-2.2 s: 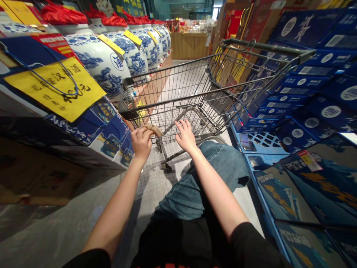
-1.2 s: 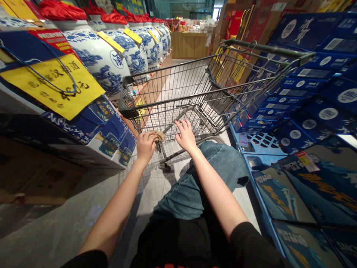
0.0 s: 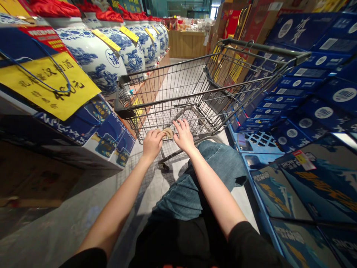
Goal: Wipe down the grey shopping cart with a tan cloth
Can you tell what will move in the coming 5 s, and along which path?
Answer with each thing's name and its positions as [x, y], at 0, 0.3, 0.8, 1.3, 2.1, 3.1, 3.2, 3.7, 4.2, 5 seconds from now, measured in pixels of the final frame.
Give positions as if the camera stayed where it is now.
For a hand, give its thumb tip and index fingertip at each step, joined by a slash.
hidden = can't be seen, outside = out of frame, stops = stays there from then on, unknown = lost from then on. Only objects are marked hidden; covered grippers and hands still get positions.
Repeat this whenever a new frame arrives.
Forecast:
tan cloth: [167, 132] [170, 134] [172, 134] [172, 133] [166, 131] [161, 134] [162, 136] [161, 136] [160, 134] [155, 128]
left hand: [161, 138]/[166, 135] [165, 138]/[170, 135] [168, 138]/[173, 136] [166, 137]/[171, 134] [160, 138]/[164, 134] [155, 139]/[159, 136] [156, 141]/[160, 138] [155, 141]/[159, 138] [154, 139]/[159, 136] [147, 133]/[152, 130]

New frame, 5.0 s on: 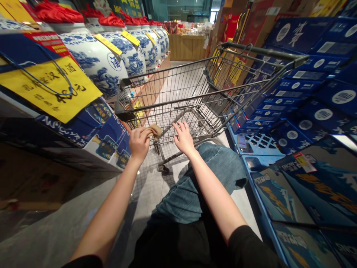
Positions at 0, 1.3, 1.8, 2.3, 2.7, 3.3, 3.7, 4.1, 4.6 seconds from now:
tan cloth: [155, 130] [159, 120] [167, 118] [174, 118] [162, 121] [158, 127] [152, 127] [153, 127] [155, 128]
left hand: [147, 134]/[152, 132] [151, 126]/[156, 123] [159, 126]/[165, 122] [167, 125]/[172, 122] [156, 129]/[161, 125] [152, 133]/[157, 130] [146, 134]/[151, 131] stops

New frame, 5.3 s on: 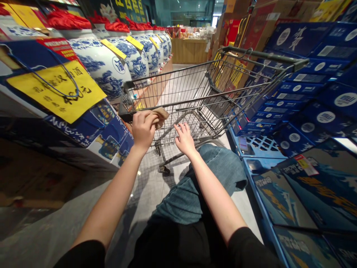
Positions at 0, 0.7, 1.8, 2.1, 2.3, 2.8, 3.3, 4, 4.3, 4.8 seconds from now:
tan cloth: [160, 115] [176, 122] [195, 120] [178, 122] [177, 124] [180, 120] [180, 120] [184, 123] [190, 114] [185, 123]
left hand: [153, 122]/[158, 119] [169, 128]/[174, 126] [165, 120]/[170, 111] [167, 116]/[167, 103] [168, 112]/[168, 104] [166, 113]/[168, 104] [166, 114]/[168, 104] [173, 128]/[176, 117] [174, 123]/[176, 115] [176, 136]/[177, 125]
right hand: [178, 138]/[173, 126] [178, 138]/[174, 128] [195, 130]/[198, 113] [180, 131]/[175, 122] [181, 131]/[176, 125] [183, 124]/[177, 122] [184, 125]/[179, 124] [186, 127]/[183, 126] [190, 123]/[186, 120] [188, 127]/[185, 125]

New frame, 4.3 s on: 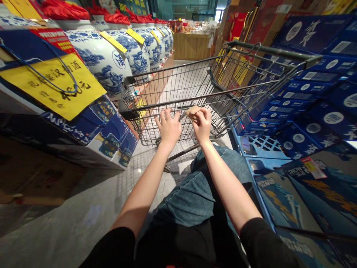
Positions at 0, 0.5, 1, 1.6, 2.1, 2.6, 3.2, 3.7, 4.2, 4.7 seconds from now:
tan cloth: [193, 112] [188, 121] [190, 117] [194, 108] [185, 112] [184, 114] [183, 121] stops
left hand: [177, 121]/[179, 112] [178, 134]/[179, 123] [178, 134]/[178, 123] [174, 130]/[173, 123] [164, 128]/[165, 123] [171, 134]/[172, 123] stops
right hand: [193, 121]/[189, 118] [191, 125]/[188, 123] [195, 123]/[191, 120] [197, 116]/[193, 111] [186, 120]/[181, 117] [186, 120]/[181, 118] [186, 130]/[182, 126] [185, 127]/[180, 124] [186, 127]/[181, 125] [185, 129]/[181, 127]

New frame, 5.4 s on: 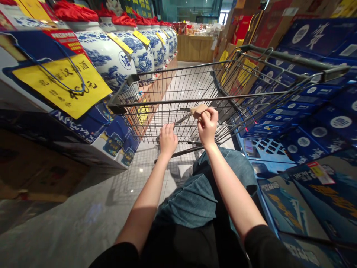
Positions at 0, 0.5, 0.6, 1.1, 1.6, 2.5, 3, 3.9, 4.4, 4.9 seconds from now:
tan cloth: [199, 111] [199, 115] [193, 121] [191, 124] [189, 125] [185, 124] [181, 126] [186, 125] [188, 123] [192, 124]
right hand: [200, 122]/[195, 119] [200, 123]/[196, 121] [196, 127]/[192, 127] [194, 129]/[190, 128] [192, 131]/[188, 129] [189, 131]/[185, 130] [183, 131]/[178, 131] [190, 132]/[185, 130] [192, 131]/[187, 128] [196, 129]/[191, 127]

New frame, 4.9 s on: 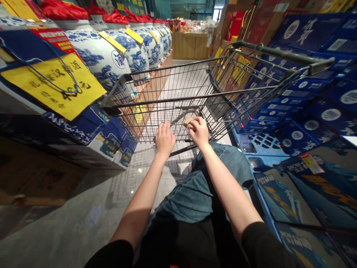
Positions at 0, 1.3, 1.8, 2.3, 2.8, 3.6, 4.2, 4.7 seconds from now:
tan cloth: [188, 122] [190, 121] [191, 119] [195, 116] [201, 112] [193, 124] [195, 120] [197, 117]
left hand: [171, 134]/[170, 123] [181, 132]/[183, 123] stops
right hand: [193, 127]/[188, 125] [194, 127]/[190, 126] [195, 126]/[190, 124] [198, 124]/[193, 122] [203, 120]/[199, 118] [196, 129]/[192, 128] [198, 125]/[194, 122] [200, 124]/[196, 121]

